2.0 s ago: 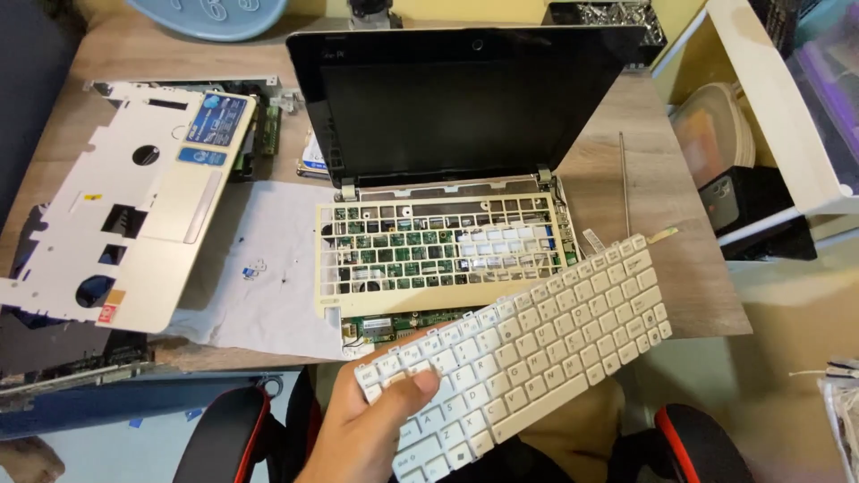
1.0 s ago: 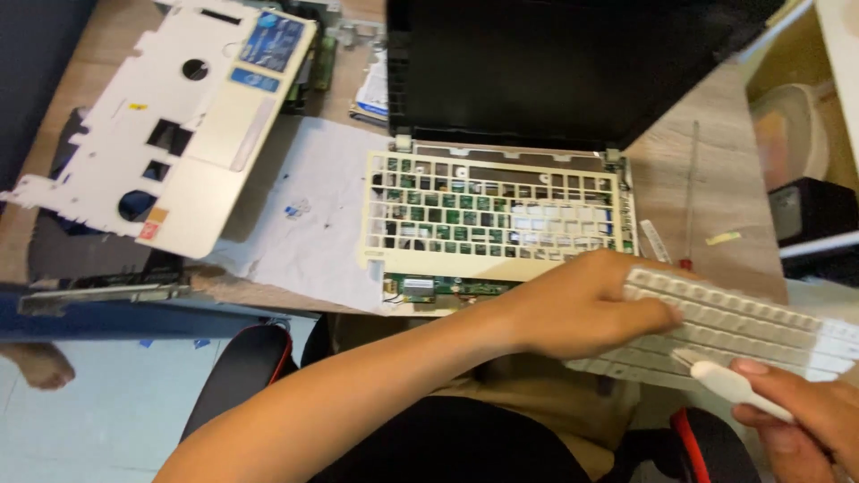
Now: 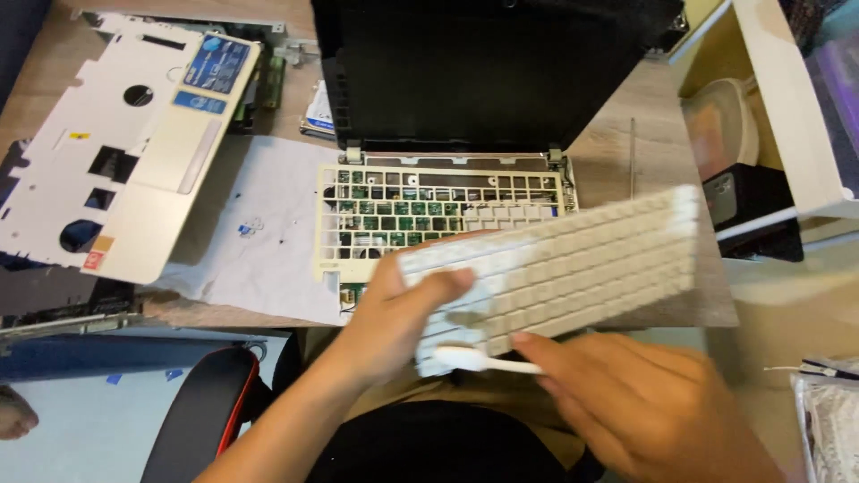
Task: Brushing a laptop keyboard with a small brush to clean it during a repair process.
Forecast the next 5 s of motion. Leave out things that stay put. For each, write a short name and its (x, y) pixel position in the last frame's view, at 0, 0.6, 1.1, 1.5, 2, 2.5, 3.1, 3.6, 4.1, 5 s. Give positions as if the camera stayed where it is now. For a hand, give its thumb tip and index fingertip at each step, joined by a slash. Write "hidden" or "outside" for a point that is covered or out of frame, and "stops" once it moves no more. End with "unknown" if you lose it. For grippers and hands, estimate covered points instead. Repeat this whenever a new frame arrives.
white laptop keyboard: (553, 278) (497, 246) (512, 242) (447, 307) (448, 321) (451, 319) (456, 331) (456, 337) (445, 324) (477, 342)
white and pink toothbrush: (517, 366) (310, 333) (308, 284) (391, 144) (421, 38) outside (361, 85) (323, 198) (394, 257) (490, 323)
left hand: (479, 275)/(495, 264) (392, 273)/(356, 283) (389, 273)/(388, 271) (369, 299)/(386, 296) (370, 306)/(371, 284) (380, 292)/(386, 268) (395, 292)/(407, 269) (407, 295)/(422, 271) (383, 312)/(401, 291) (406, 335)/(429, 313)
right hand: (557, 372)/(523, 337) (375, 312)/(360, 314) (370, 283)/(346, 269) (421, 165)/(393, 152) (432, 107)/(400, 102) (470, 81)/(439, 68) (421, 115)/(393, 94) (406, 165)/(380, 140) (452, 239)/(419, 216) (513, 342)/(471, 307)

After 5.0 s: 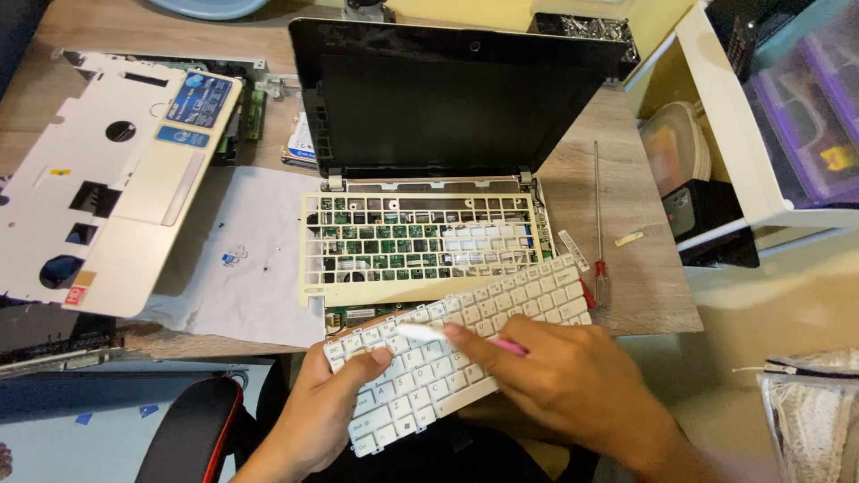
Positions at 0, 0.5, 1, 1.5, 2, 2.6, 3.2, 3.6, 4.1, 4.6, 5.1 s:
white laptop keyboard: (459, 360) (469, 372) (469, 377) (451, 359) (452, 367) (453, 336) (473, 396) (461, 381) (461, 395) stops
white and pink toothbrush: (470, 341) (476, 347) (473, 356) (589, 301) (513, 349) (592, 269) (570, 321) (528, 343) (547, 315) (525, 348) (516, 376)
left hand: (390, 356)/(412, 334) (401, 363)/(420, 355) (405, 370)/(412, 383) (372, 359)/(391, 341) (358, 357)/(375, 326) (365, 349)/(378, 300) (451, 413)/(483, 368) (443, 398)/(465, 331) (436, 413)/(461, 342) (436, 413)/(456, 337) (431, 411)/(454, 339)
right hand: (493, 358)/(451, 326) (504, 361)/(463, 335) (508, 367)/(463, 343) (618, 322)/(571, 290) (610, 330)/(559, 304) (611, 304)/(588, 250) (570, 343)/(556, 290) (544, 365)/(514, 327) (563, 340)/(542, 302) (556, 373)/(519, 335) (549, 386)/(511, 351)

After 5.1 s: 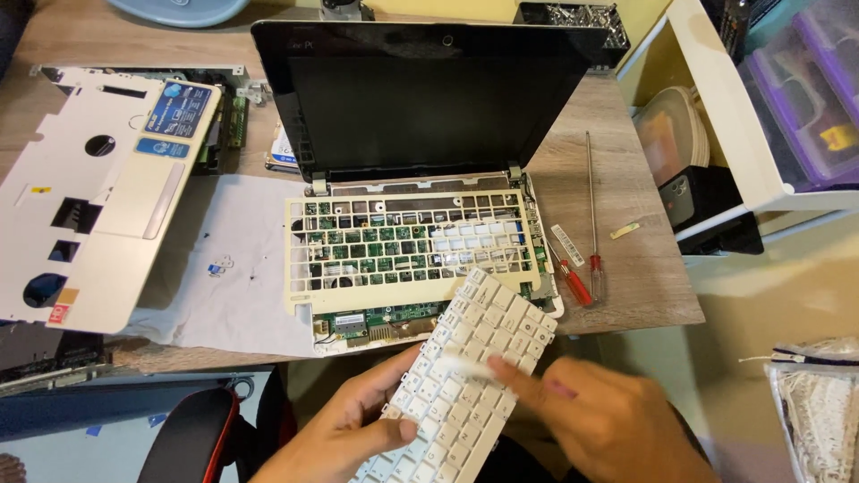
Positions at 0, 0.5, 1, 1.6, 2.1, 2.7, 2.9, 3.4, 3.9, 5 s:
white laptop keyboard: (451, 400) (447, 406) (442, 409) (438, 412) (439, 409) (443, 409) (445, 404) (433, 403) (431, 413) (443, 406)
white and pink toothbrush: (510, 380) (487, 387) (493, 367) (498, 366) (506, 349) (511, 346) (510, 346) (491, 337) (361, 324) (396, 244)
left hand: (421, 420)/(446, 344) (421, 412)/(443, 346) (418, 408)/(441, 344) (418, 412)/(440, 348) (419, 411)/(443, 349) (420, 408)/(444, 347) (421, 409)/(444, 347) (416, 405)/(438, 347) (407, 408)/(415, 348) (408, 412)/(426, 351)
right hand: (545, 388)/(503, 355) (528, 393)/(485, 361) (522, 382)/(482, 349) (524, 382)/(486, 347) (538, 366)/(497, 329) (539, 364)/(499, 328) (537, 367)/(500, 327) (520, 350)/(477, 319) (406, 301)/(351, 312) (434, 270)/(393, 235)

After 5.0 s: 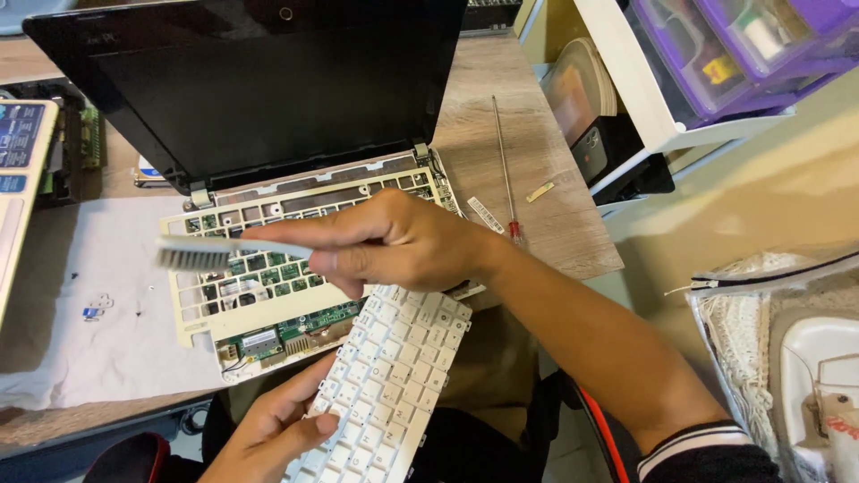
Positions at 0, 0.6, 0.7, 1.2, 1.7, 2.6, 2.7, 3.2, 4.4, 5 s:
white laptop keyboard: (380, 400) (366, 399) (367, 399) (367, 411) (368, 411) (365, 410) (363, 413) (372, 409) (372, 404) (370, 395)
white and pink toothbrush: (268, 248) (443, 309) (449, 326) (434, 343) (417, 380) (443, 330) (443, 332) (429, 352) (447, 309) (432, 350)
right hand: (320, 269)/(263, 238) (479, 326)/(420, 306) (484, 338)/(425, 317) (464, 355)/(413, 331) (459, 372)/(409, 351) (470, 348)/(428, 318) (473, 346)/(429, 319) (463, 360)/(419, 336) (483, 333)/(438, 301) (470, 361)/(418, 337)

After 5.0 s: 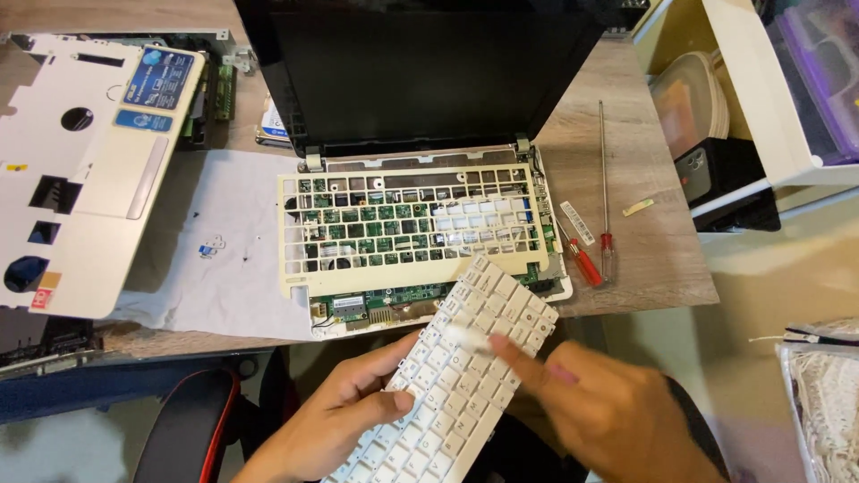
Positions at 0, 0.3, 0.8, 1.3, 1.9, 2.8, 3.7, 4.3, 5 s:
white laptop keyboard: (440, 385) (440, 385) (439, 386) (439, 387) (420, 351) (443, 263) (445, 264) (449, 267) (451, 268)
white and pink toothbrush: (510, 354) (525, 325) (497, 366) (501, 351) (548, 201) (458, 280) (460, 271) (451, 280) (466, 269)
left hand: (411, 397)/(437, 330) (412, 397)/(435, 329) (410, 396)/(436, 327) (414, 394)/(441, 332) (382, 289)/(439, 261) (357, 288)/(366, 253) (363, 289)/(371, 262) stops
right hand: (546, 373)/(502, 338) (557, 356)/(514, 321) (536, 374)/(492, 350) (532, 365)/(487, 336) (537, 244)/(536, 173) (483, 303)/(463, 253) (487, 304)/(458, 253) (482, 314)/(450, 259) (486, 314)/(452, 261)

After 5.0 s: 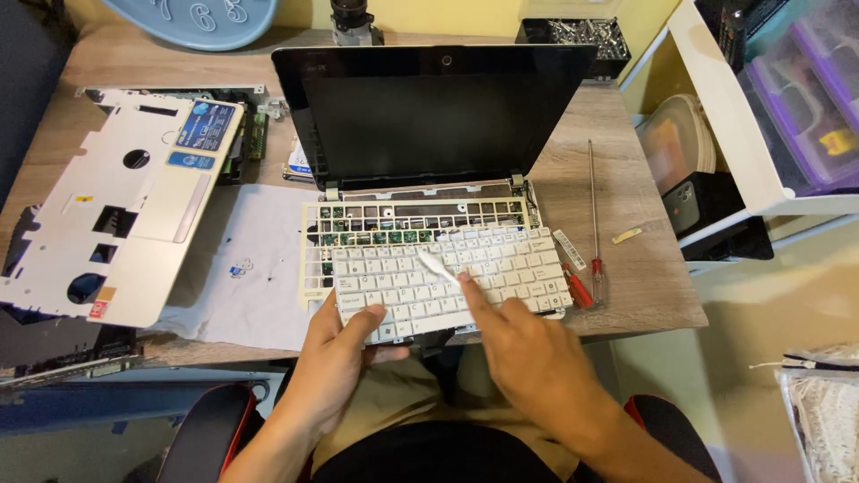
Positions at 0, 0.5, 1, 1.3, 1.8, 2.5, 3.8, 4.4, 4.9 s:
right hand: (485, 328)/(453, 279) (489, 325)/(458, 277) (504, 329)/(469, 276) (496, 327)/(466, 276) stops

